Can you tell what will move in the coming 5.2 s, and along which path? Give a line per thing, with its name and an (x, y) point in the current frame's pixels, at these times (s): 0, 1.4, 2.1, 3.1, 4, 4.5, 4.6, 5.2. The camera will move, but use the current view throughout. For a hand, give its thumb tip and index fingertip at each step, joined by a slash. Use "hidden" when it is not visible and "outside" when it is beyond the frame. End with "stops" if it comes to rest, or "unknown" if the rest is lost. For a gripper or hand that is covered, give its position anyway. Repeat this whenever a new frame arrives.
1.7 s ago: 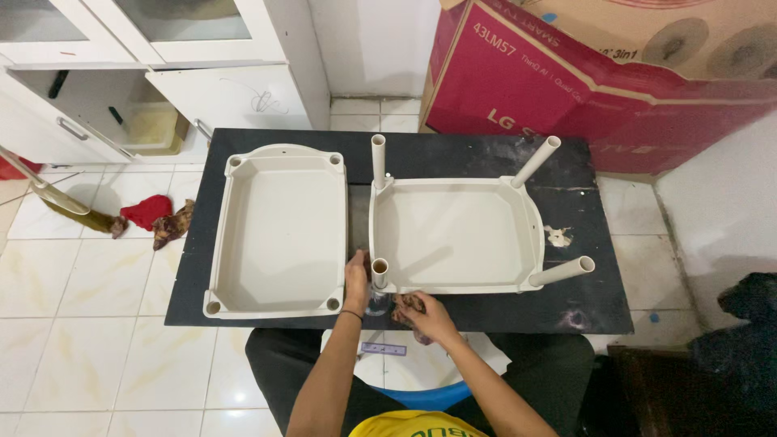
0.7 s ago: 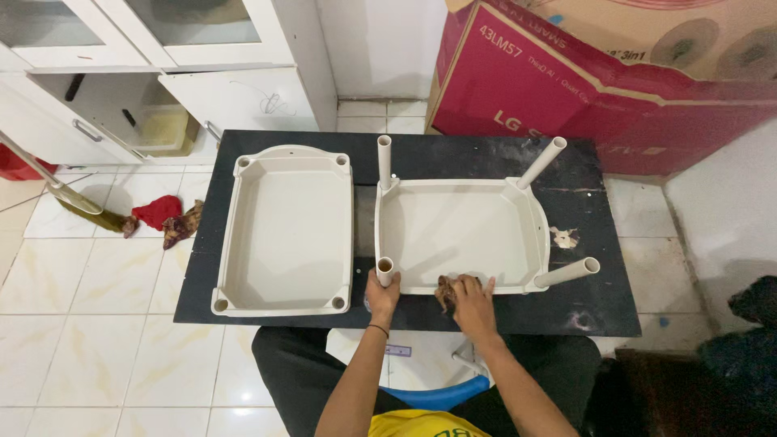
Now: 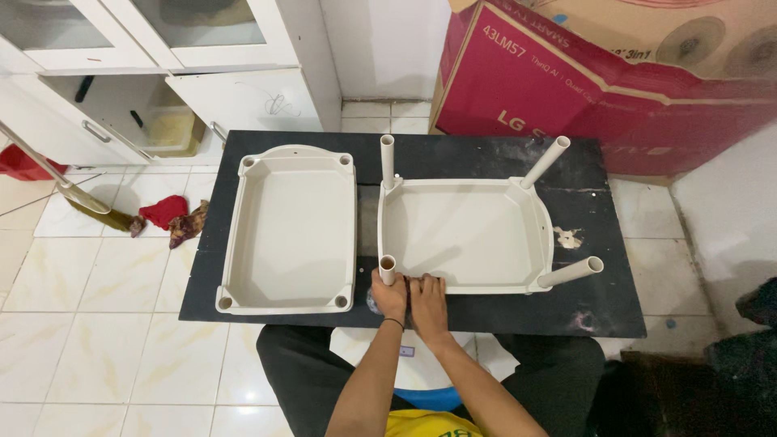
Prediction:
brown patterned cloth: (421, 289) (499, 285) (445, 283) (420, 250) (400, 240) (401, 246) (401, 232) (403, 242)
left hand: (397, 272)/(386, 268) (396, 271)/(384, 266) (406, 280)/(389, 268) (380, 209)/(380, 203) (378, 211)/(380, 204) (379, 213)/(383, 223) stops
right hand: (413, 296)/(410, 277) (499, 294)/(492, 280) (436, 289)/(441, 277) (418, 263)/(421, 241) (401, 255)/(391, 235) (401, 261)/(395, 242) (401, 244)/(395, 223) (402, 260)/(399, 236)

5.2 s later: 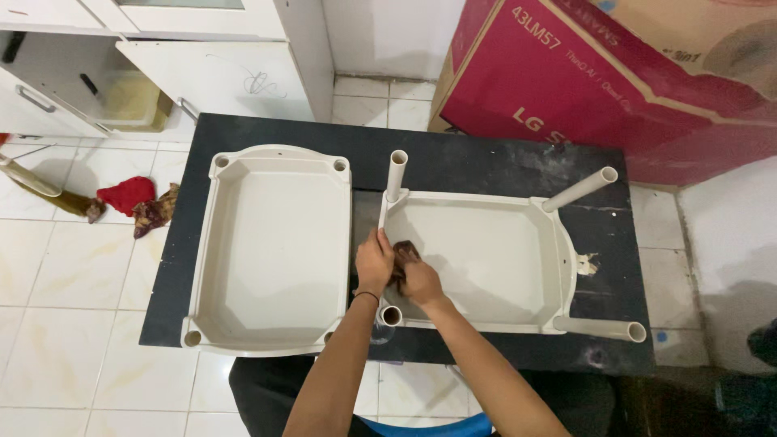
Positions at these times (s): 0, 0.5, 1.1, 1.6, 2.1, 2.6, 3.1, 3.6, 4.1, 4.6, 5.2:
brown patterned cloth: (403, 260) (411, 243) (414, 255) (431, 228) (418, 246) (428, 288) (444, 269) (453, 253) (458, 269) (456, 248) (464, 273)
left hand: (383, 230)/(384, 237) (383, 230)/(384, 238) (385, 229)/(385, 239) (384, 227)/(383, 238) (387, 221)/(387, 230) (389, 345)/(391, 345) (441, 277)/(436, 272) (452, 283)/(440, 261) stops
right hand: (401, 281)/(398, 253) (408, 262)/(410, 232) (417, 278)/(413, 243) (428, 245)/(435, 211) (421, 274)/(414, 237) (436, 309)/(425, 275) (436, 291)/(437, 266) (452, 273)/(451, 239) (453, 287)/(452, 265) (455, 269)/(456, 235) (461, 297)/(463, 264)

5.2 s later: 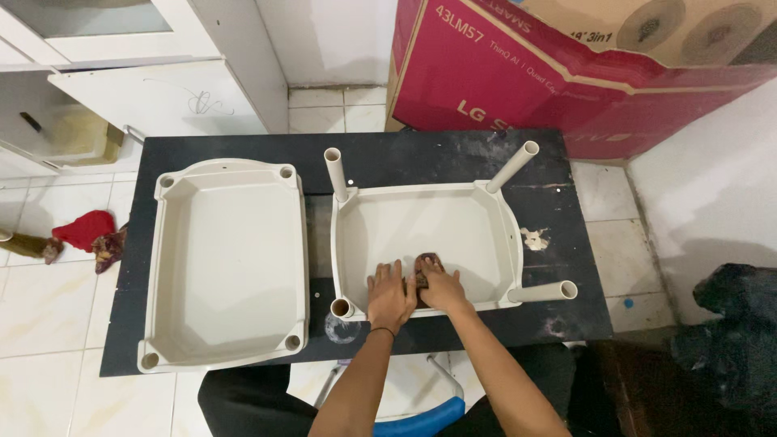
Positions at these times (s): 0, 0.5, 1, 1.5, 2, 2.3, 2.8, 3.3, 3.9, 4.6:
cream plastic rack tray with tube legs: (425, 250) (424, 251) (413, 267) (411, 268) (413, 270) (411, 267) (413, 267) (412, 266) (413, 263) (415, 271)
brown patterned cloth: (425, 268) (418, 249) (430, 296) (447, 267) (437, 243) (431, 272) (458, 256) (456, 264) (440, 294) (394, 270)
left hand: (412, 277)/(397, 261) (410, 278)/(393, 257) (388, 292)/(364, 277) (431, 294)/(418, 289) (432, 296)/(419, 290) (428, 301)/(418, 284) (427, 301)/(421, 288) (428, 297)/(420, 287) (409, 305)/(408, 293) (405, 315)/(389, 301)
right hand: (424, 292)/(423, 260) (419, 267)/(417, 235) (437, 313)/(434, 279) (442, 285)/(454, 253) (432, 260)/(440, 227) (432, 291)/(437, 263) (448, 269)/(467, 243) (453, 276)/(465, 254) (434, 310)/(450, 285) (394, 288)/(387, 256)

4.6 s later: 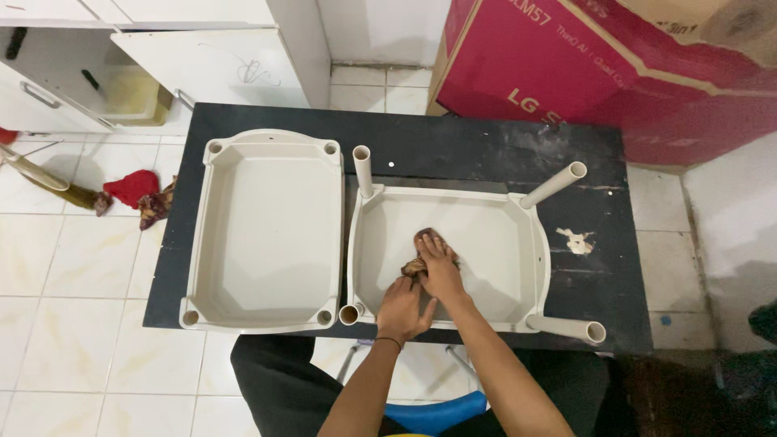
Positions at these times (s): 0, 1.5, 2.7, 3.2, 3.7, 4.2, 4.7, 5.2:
cream plastic rack tray with tube legs: (447, 257) (445, 240) (460, 249) (470, 239) stops
brown patterned cloth: (424, 254) (452, 341) (439, 335) stops
cream plastic tube: (352, 314) (352, 314) (382, 291) (394, 286) stops
left hand: (434, 301)/(418, 285) (437, 280)/(423, 284) (396, 293)/(374, 277) (412, 290)/(402, 270) stops
right hand: (423, 272)/(418, 240) (451, 339)/(445, 319) (365, 292)/(368, 277) (377, 285)/(390, 292) (374, 275)/(382, 286) (373, 286)/(385, 292) (373, 284)/(383, 292) (374, 274)/(382, 283)

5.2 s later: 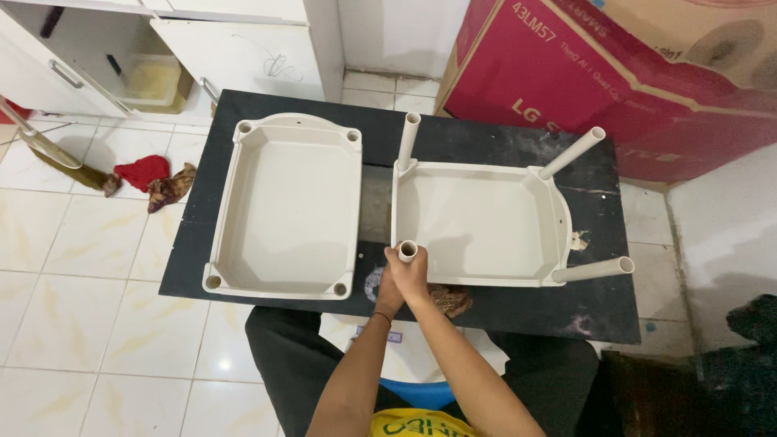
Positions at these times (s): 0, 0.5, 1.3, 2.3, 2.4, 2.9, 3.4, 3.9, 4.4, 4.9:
cream plastic tube: (407, 256) (407, 253) (406, 254) (414, 249) (414, 256) (457, 269) (391, 263) (303, 267) (306, 273) (307, 275)
left hand: (417, 267)/(410, 251) (417, 266)/(409, 251) (416, 264)/(410, 251) (415, 271)/(407, 250) (417, 271)/(409, 252) (405, 278)/(378, 262) (331, 270)/(327, 258) (267, 263)/(242, 251) (294, 270)/(292, 278) (291, 268)/(289, 276)
right hand: (387, 250)/(393, 259) (385, 259)/(397, 262) (386, 255)/(399, 261) (395, 242)/(403, 253) (397, 249)/(404, 260) (466, 257)/(467, 257) (413, 269)/(417, 248) (346, 277)/(344, 265) (331, 280)/(321, 269) (335, 286)/(321, 267)

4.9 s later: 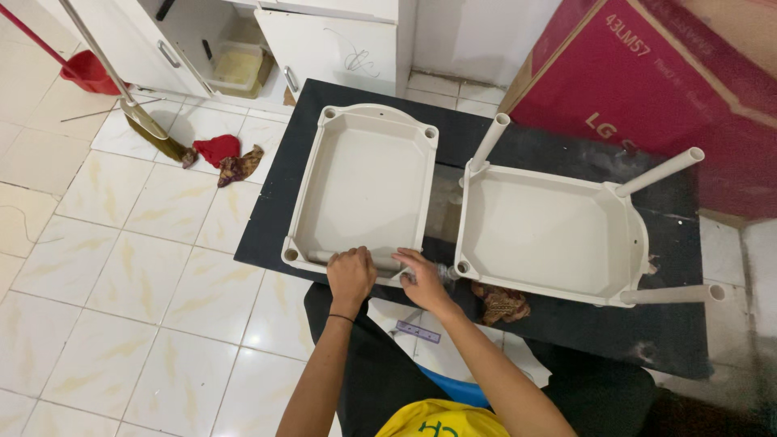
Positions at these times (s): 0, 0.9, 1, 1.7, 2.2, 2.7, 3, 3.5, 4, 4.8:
cream plastic rack tray with tube legs: (549, 233) (549, 233) (549, 233) (543, 237) (533, 237) (544, 225) (532, 225) (527, 225) (529, 231) (538, 219)
cream plastic tube: (379, 262) (361, 262) stops
left hand: (367, 253)/(364, 260) (492, 320)/(473, 284) (496, 318)/(473, 281) (482, 275)/(450, 262) (473, 268)/(438, 253) (485, 238)/(452, 214) (476, 238)/(438, 213) (492, 295)/(463, 265) (516, 298)/(492, 260) (491, 252)/(482, 238)
right hand: (405, 277)/(394, 256) (620, 324)/(636, 313) (613, 320)/(634, 309) (552, 301)/(544, 288) (528, 299)/(522, 284) (515, 280)/(517, 265) (500, 273)/(502, 258) (565, 331)/(560, 325) (601, 291)/(581, 282) (522, 287)/(545, 294)

